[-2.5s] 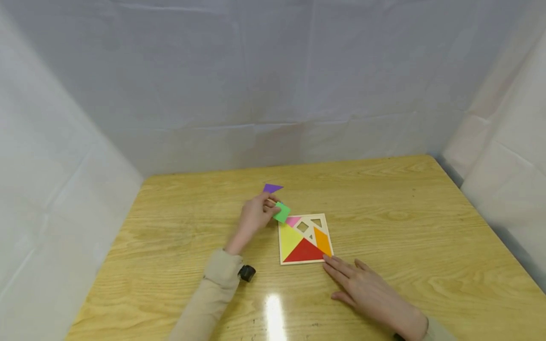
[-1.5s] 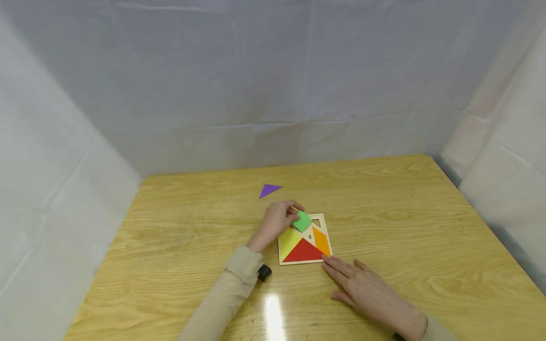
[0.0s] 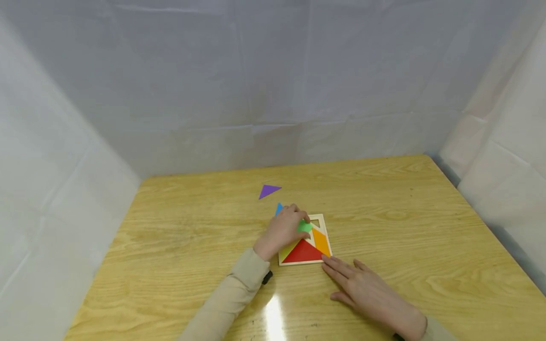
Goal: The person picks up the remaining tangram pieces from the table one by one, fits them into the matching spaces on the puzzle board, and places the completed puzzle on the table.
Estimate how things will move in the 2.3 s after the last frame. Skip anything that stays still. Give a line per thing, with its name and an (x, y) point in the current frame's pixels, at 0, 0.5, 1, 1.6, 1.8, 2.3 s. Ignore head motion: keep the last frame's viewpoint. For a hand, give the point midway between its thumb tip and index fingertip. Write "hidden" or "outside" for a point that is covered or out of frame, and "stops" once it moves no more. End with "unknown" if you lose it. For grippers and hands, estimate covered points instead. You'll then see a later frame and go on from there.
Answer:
left hand: (301, 227) (299, 225) (301, 224) (290, 205) (280, 195) (270, 194)

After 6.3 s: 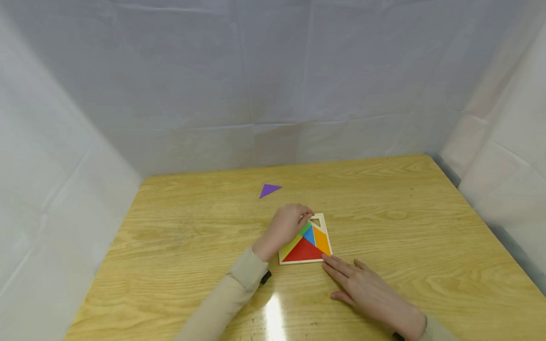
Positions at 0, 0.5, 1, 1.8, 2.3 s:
left hand: (304, 215) (305, 243) (307, 248) (273, 199) (261, 185)

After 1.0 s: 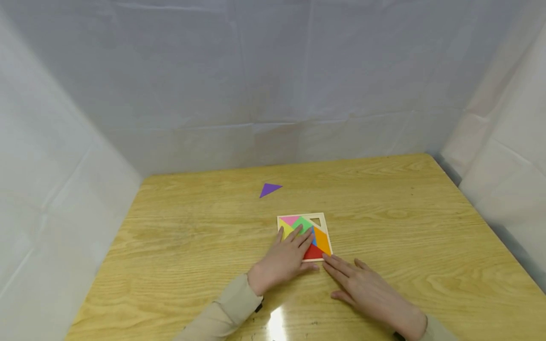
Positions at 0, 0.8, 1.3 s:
left hand: (308, 247) (274, 199) (261, 184)

